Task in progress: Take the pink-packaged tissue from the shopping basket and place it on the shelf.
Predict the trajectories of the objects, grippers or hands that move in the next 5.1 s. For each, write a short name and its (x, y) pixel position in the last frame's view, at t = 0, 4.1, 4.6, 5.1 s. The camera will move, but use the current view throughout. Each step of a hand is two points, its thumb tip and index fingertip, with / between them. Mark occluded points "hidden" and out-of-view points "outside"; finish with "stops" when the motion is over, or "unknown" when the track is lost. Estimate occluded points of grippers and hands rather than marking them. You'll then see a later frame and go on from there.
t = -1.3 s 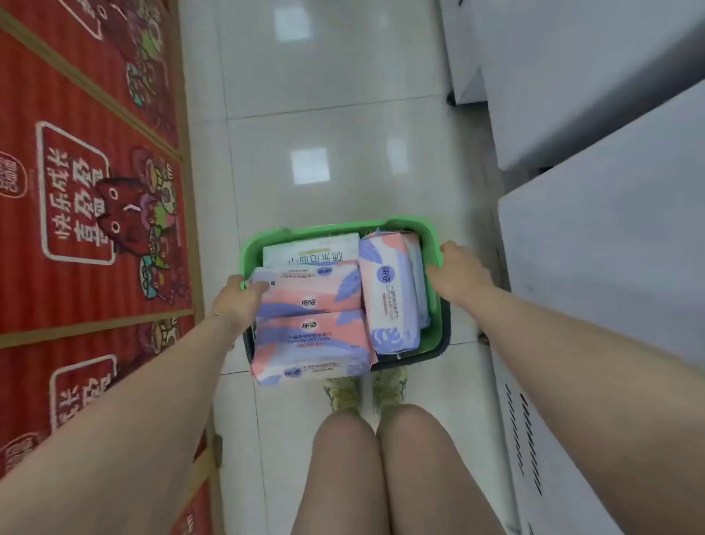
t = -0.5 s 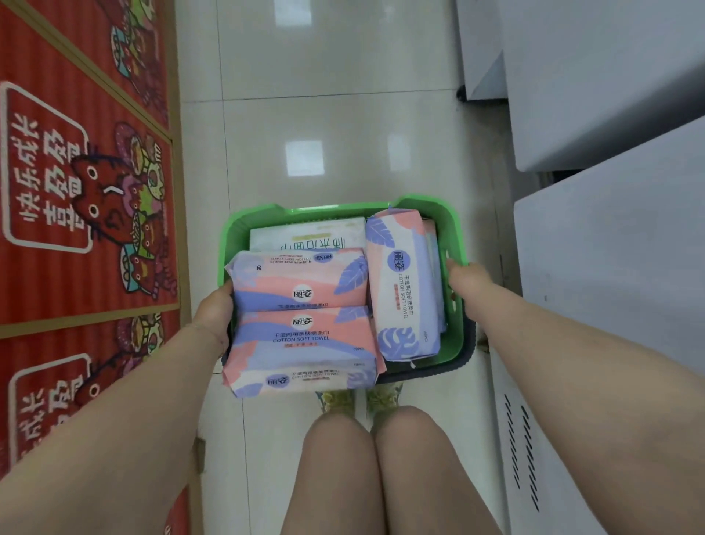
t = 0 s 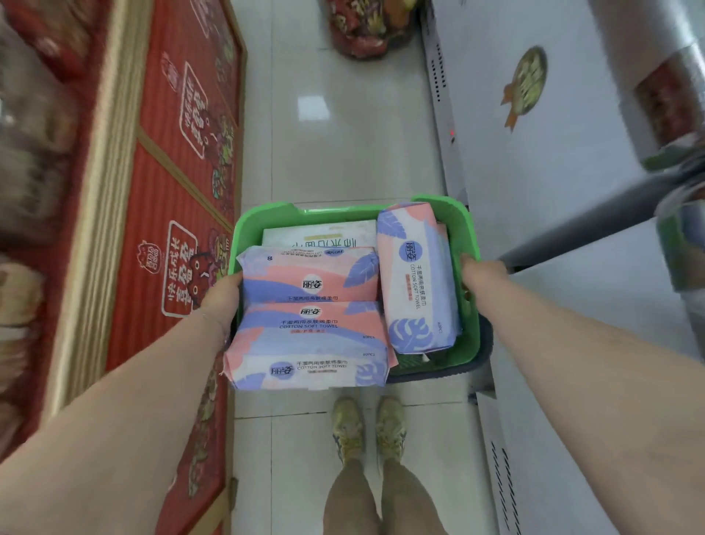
green shopping basket: (358, 291) outside outside outside
pink and blue tissue pack: (310, 276) outside outside outside
pink and blue tissue pack: (310, 346) outside outside outside
pink and blue tissue pack: (415, 279) outside outside outside
right hand: (462, 254)/(471, 272) outside outside outside

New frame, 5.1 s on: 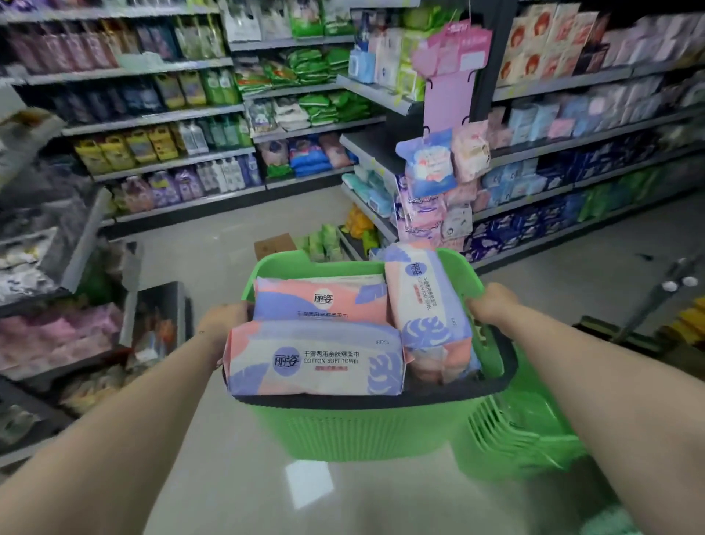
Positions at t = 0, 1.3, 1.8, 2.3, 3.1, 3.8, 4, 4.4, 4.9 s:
green shopping basket: (372, 353) (379, 218) (392, 236) (367, 235) (332, 235) (336, 270) (335, 285) (332, 295) (338, 271)
pink and blue tissue pack: (321, 299) (380, 220) (402, 243) (392, 249) (358, 254) (357, 287) (354, 301) (349, 309) (344, 291)
pink and blue tissue pack: (315, 359) (350, 227) (369, 234) (367, 229) (347, 229) (348, 264) (346, 278) (341, 286) (343, 269)
pink and blue tissue pack: (426, 306) (391, 216) (396, 237) (355, 236) (313, 232) (319, 269) (319, 285) (316, 294) (318, 283)
pink and blue tissue pack: hidden (403, 248) (401, 273) (344, 269) (296, 253) hidden hidden hidden hidden
left hand: (256, 317)/(254, 315) (367, 199)/(355, 206) (400, 220)/(396, 227) (404, 230)/(402, 235) (384, 243)/(381, 246) (378, 275)/(374, 272) (372, 289)/(369, 287) (367, 296)/(365, 299) (358, 287)/(364, 289)
right hand: (466, 299)/(473, 311) (423, 256)/(412, 264) (412, 287)/(402, 290) (342, 279)/(333, 285) (290, 260)/(283, 263) (297, 294)/(293, 296) (297, 309)/(294, 311) (298, 316)/(293, 318) (336, 294)/(337, 302)

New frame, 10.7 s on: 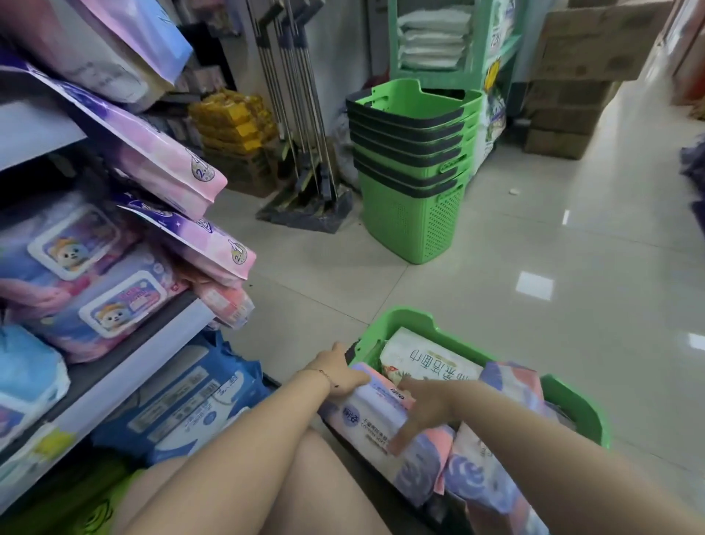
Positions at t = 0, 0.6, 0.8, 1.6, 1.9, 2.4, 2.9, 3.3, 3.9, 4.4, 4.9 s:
pink and blue tissue pack: (386, 430) (333, 321) (257, 285) hidden hidden hidden outside hidden hidden hidden hidden
left hand: (368, 377)/(341, 356) (301, 314)/(276, 313) (232, 303)/(206, 271) unknown
right hand: (388, 448)/(398, 384) (360, 352)/(354, 289) (310, 322)/(286, 243) outside outside outside outside outside outside (291, 261)/(287, 243) (433, 365)/(432, 342)

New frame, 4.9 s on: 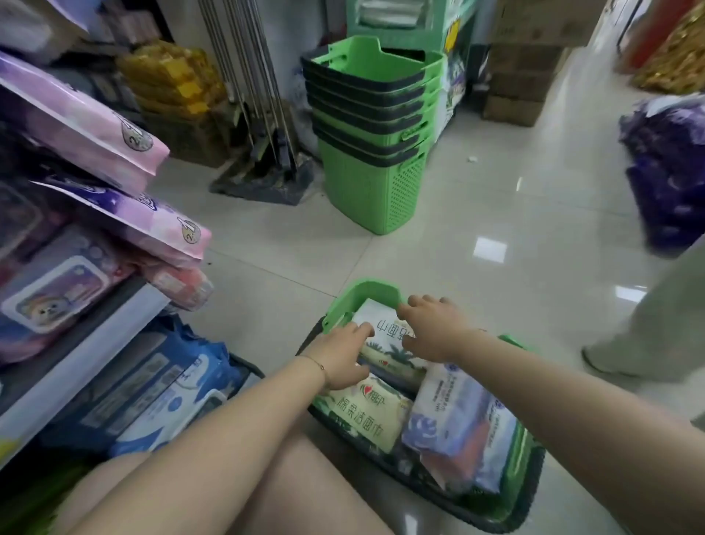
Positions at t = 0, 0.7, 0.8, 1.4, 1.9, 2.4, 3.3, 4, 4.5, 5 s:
pink and blue tissue pack: (449, 406) (451, 413) (443, 397) (159, 297) hidden hidden hidden hidden hidden hidden
left hand: (367, 361)/(374, 330) (373, 376)/(369, 343) (383, 373)/(368, 335) (248, 294)/(206, 264) outside unknown
right hand: (401, 335)/(400, 314) (422, 359)/(439, 343) (411, 343)/(427, 323) (190, 193)/(194, 164) outside unknown

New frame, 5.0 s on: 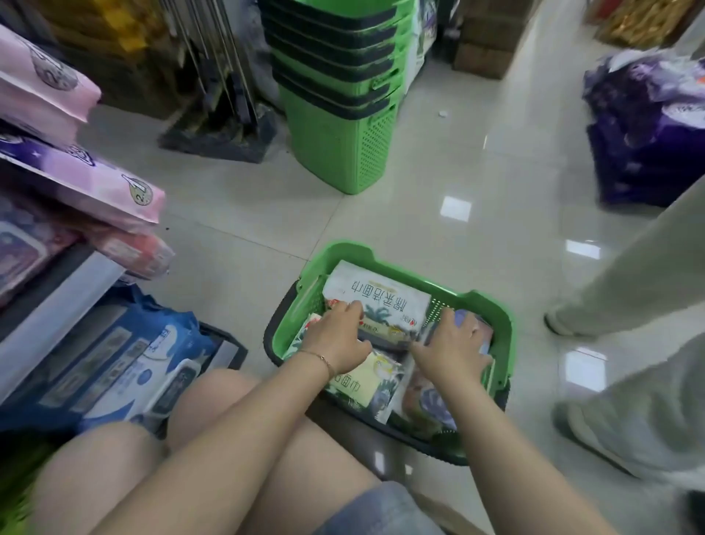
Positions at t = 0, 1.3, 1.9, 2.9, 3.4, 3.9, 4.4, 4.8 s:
pink and blue tissue pack: (443, 375) (451, 375) (493, 349) hidden hidden hidden hidden hidden
left hand: (369, 337)/(363, 318) (364, 336)/(360, 315) (322, 315)/(338, 250) outside unknown
right hand: (415, 339)/(444, 316) (434, 363)/(474, 343) (477, 325)/(487, 277) (137, 225)/outside outside unknown

